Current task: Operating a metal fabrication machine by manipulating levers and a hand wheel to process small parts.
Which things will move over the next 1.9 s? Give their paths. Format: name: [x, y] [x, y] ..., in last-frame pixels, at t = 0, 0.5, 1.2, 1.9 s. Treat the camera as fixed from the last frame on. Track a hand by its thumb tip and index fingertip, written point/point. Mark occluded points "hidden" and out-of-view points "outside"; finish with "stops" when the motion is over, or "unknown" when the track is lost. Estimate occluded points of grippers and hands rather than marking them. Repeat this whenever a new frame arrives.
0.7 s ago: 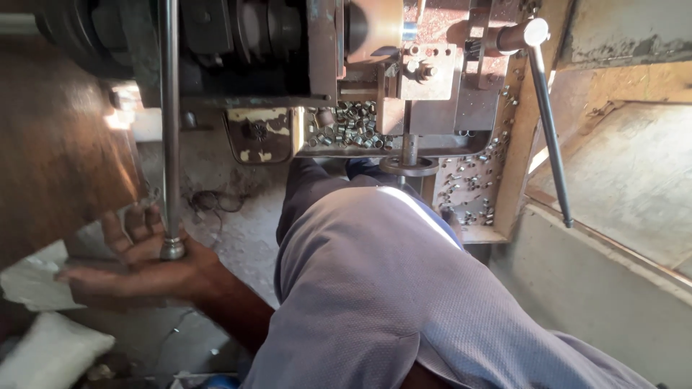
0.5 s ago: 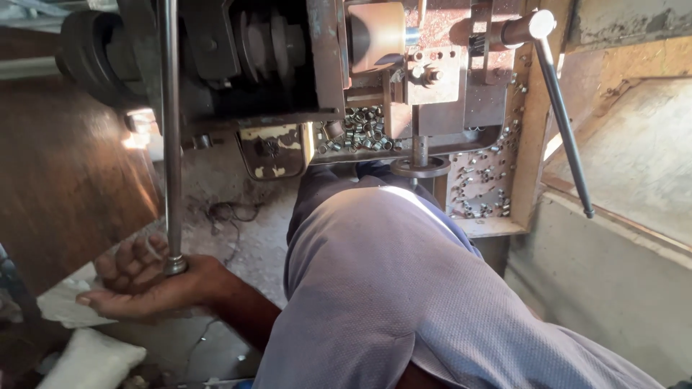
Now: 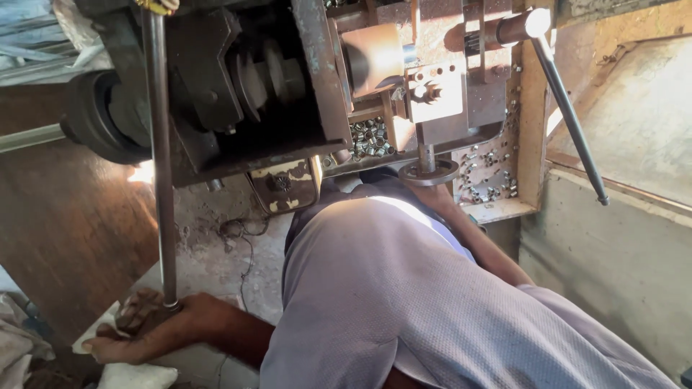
long steel lever with end knob: [161, 160] [151, 159] [145, 166] [151, 169]
left hand: [130, 332]/[84, 342] [112, 299]/[69, 331] [72, 338]/[93, 310] [74, 339]/[96, 311]
right hand: [407, 181]/[406, 173] [405, 197]/[405, 198] [443, 189]/[442, 192] [461, 172]/[439, 183]

